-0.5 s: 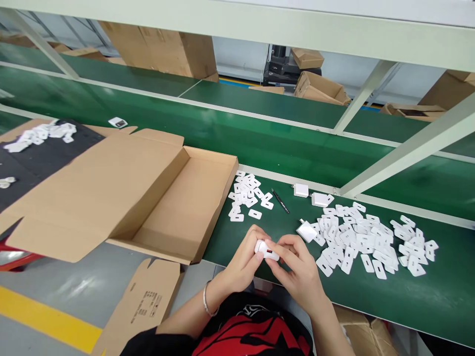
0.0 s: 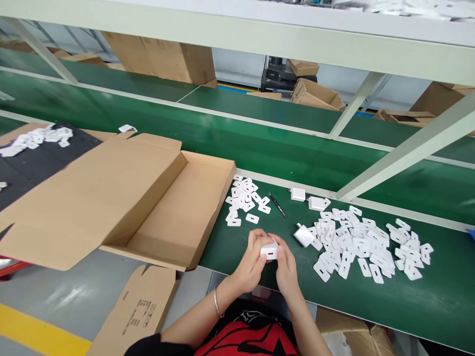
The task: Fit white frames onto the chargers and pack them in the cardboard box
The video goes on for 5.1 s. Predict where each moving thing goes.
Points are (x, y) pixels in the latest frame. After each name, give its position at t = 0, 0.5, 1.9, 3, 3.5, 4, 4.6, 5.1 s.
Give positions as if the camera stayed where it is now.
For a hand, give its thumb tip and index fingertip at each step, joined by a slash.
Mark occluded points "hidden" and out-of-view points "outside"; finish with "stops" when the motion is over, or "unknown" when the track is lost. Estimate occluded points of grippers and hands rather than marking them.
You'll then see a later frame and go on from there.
white charger: (269, 250) (268, 252) (259, 230) (256, 225) stops
white charger: (304, 236) (304, 236) (302, 237) (281, 252) (276, 248) (262, 248) (267, 249) (264, 253)
black tweezers: (277, 205) (277, 205) (277, 205) (277, 205) (277, 205) (274, 202) (352, 237) (337, 260)
left hand: (264, 253)/(274, 244) (265, 252)/(275, 248) (257, 238)/(261, 222) (276, 250)/(285, 245) (269, 243)/(280, 243) (277, 257)/(265, 242) (276, 249)/(272, 236) (283, 248)/(269, 242)
right hand: (279, 246)/(268, 238) (274, 252)/(269, 244) (302, 244)/(309, 231) (307, 246)/(306, 241) (313, 244)/(308, 237) (278, 204)/(277, 204) (337, 231)/(328, 216) unknown

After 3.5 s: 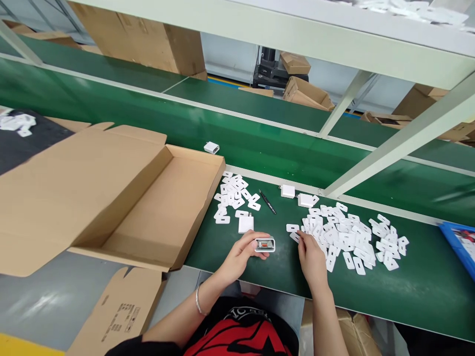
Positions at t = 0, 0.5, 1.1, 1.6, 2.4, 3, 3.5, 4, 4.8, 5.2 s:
white charger: (264, 244) (251, 244) (252, 246) (250, 249) (248, 248) (248, 246) (248, 247) (247, 248) (255, 249) (248, 240)
black tweezers: (267, 202) (264, 199) (334, 232) (319, 253) (284, 302) (292, 289) (286, 293) (287, 287) (299, 273) (300, 240)
left hand: (257, 239)/(269, 239) (265, 253)/(253, 238) (264, 245)/(260, 232) (270, 243)/(256, 238) (266, 241)/(253, 240) (266, 240)/(253, 238) (263, 239)/(254, 241) (263, 239)/(253, 242) (271, 248)/(262, 238) (267, 243)/(256, 234)
right hand: (301, 239)/(296, 232) (268, 201)/(267, 201) (324, 225)/(316, 211) unknown

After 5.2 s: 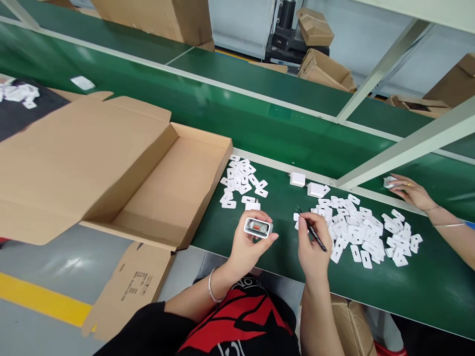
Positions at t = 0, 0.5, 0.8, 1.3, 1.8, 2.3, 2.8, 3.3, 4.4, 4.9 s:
white charger: (258, 227) (256, 223) (263, 226) (265, 230) (269, 229) (269, 233) (267, 236) (266, 236) (264, 235) (251, 208)
black tweezers: (312, 231) (269, 204) stops
white slotted frame: (296, 217) (296, 217) (302, 213) (282, 228) (287, 237) (284, 237) (281, 241) hidden hidden hidden
left hand: (277, 232)/(265, 222) (272, 231)/(263, 223) (251, 220)/(266, 225) (260, 228)/(268, 222) (261, 230)/(275, 222) (264, 230)/(276, 230) (265, 237)/(275, 236) (263, 238)/(272, 233) (263, 239)/(268, 230) (257, 210)/(258, 203)
right hand: (303, 220)/(300, 218) (302, 219)/(300, 211) (298, 213)/(299, 215) (270, 228)/(269, 223) (271, 232)/(271, 219) (272, 234)/(270, 227) (273, 235)/(268, 229) (264, 240)/(268, 228) (277, 236)/(277, 224) (305, 237)/(304, 231)

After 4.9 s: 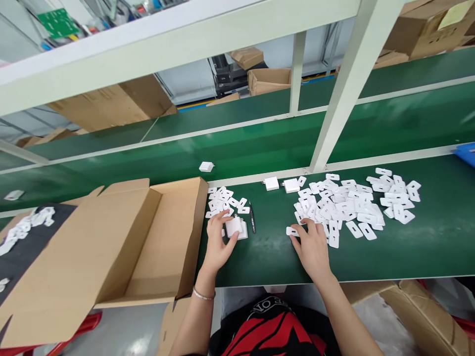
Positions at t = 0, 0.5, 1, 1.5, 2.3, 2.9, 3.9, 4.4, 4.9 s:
white charger: (206, 167) (227, 164) (240, 159) (235, 215) (239, 242) (242, 241) (251, 243) stops
white slotted frame: (292, 231) (282, 245) (280, 241) (281, 240) (240, 245) (253, 242) (255, 252) (258, 251) (257, 248)
left hand: (236, 227)/(235, 220) (236, 167)/(228, 158) (238, 153)/(246, 157) (240, 207)/(247, 212) (245, 217)/(258, 230) (243, 233)/(260, 226) (247, 243)/(265, 235) (249, 245)/(265, 233) (244, 240)/(264, 232)
right hand: (295, 231)/(293, 226) (289, 246)/(280, 245) (288, 245)/(279, 239) (284, 242)/(282, 234) (251, 250)/(236, 241) (261, 248)/(245, 238) (258, 244)/(255, 234) (266, 239)/(256, 232) (265, 236)/(255, 231)

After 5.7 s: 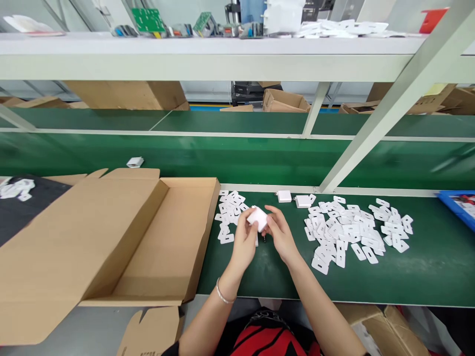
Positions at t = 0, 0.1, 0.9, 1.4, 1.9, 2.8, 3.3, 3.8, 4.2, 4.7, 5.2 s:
white charger: (248, 236) (248, 236) (248, 236) (248, 236) (248, 236) (248, 236) (248, 236) (244, 237) (245, 239) (247, 246) (244, 242)
white charger: (258, 219) (247, 209) (245, 217) (252, 224) (248, 230) (251, 232) (251, 231) (251, 232) (251, 233) (252, 239) (249, 236)
left hand: (257, 219)/(256, 211) (249, 210)/(243, 201) (234, 217)/(242, 207) (248, 235)/(256, 221) (246, 240)/(253, 225) (247, 246)/(237, 220) (246, 240)/(246, 223) (247, 241)/(247, 223) (249, 245)/(243, 221) (247, 248)/(248, 228) (249, 243)/(244, 228)
right hand: (267, 216)/(264, 208) (256, 207)/(254, 203) (244, 216)/(242, 204) (257, 229)/(255, 213) (254, 237)/(249, 219) (258, 229)/(257, 216) (255, 239)/(251, 221) (253, 241)/(250, 220) (252, 230)/(248, 224) (251, 238)/(251, 227) (252, 241)/(258, 229)

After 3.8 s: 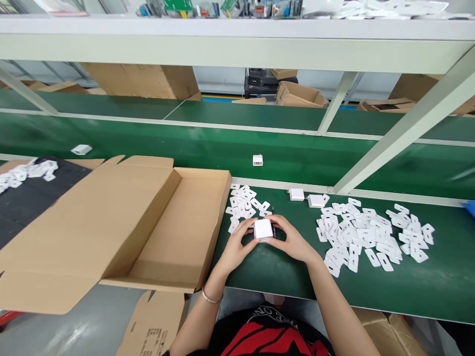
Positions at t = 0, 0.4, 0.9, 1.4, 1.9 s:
right hand: (266, 239)/(263, 217) (264, 227)/(260, 221) (263, 235)/(263, 224) (264, 238)/(269, 226) (261, 241)/(268, 227)

